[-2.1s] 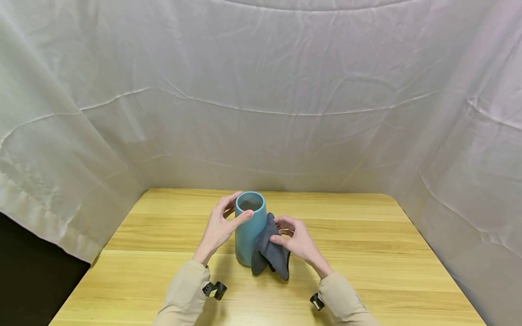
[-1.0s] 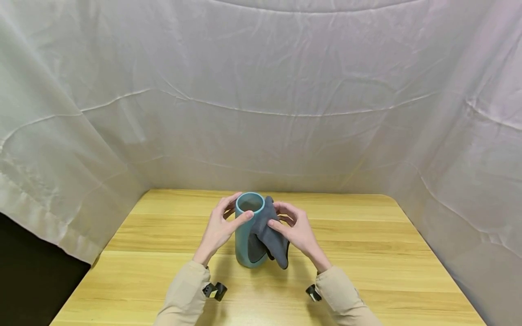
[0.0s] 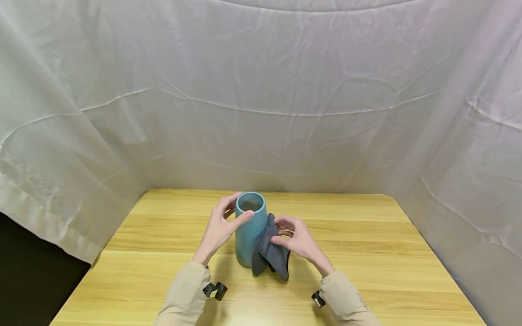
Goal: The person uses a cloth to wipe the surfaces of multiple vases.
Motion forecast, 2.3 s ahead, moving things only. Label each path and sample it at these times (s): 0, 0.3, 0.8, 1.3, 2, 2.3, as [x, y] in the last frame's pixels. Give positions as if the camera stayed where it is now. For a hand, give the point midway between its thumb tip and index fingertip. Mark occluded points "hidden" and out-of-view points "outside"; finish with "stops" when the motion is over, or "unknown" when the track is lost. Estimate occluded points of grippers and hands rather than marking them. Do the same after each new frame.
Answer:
dark gray cloth: [271, 249] [270, 249] [271, 241] [269, 230] [271, 242] hidden
right hand: [273, 232] [273, 231] [272, 223] [271, 211] [272, 224] unknown

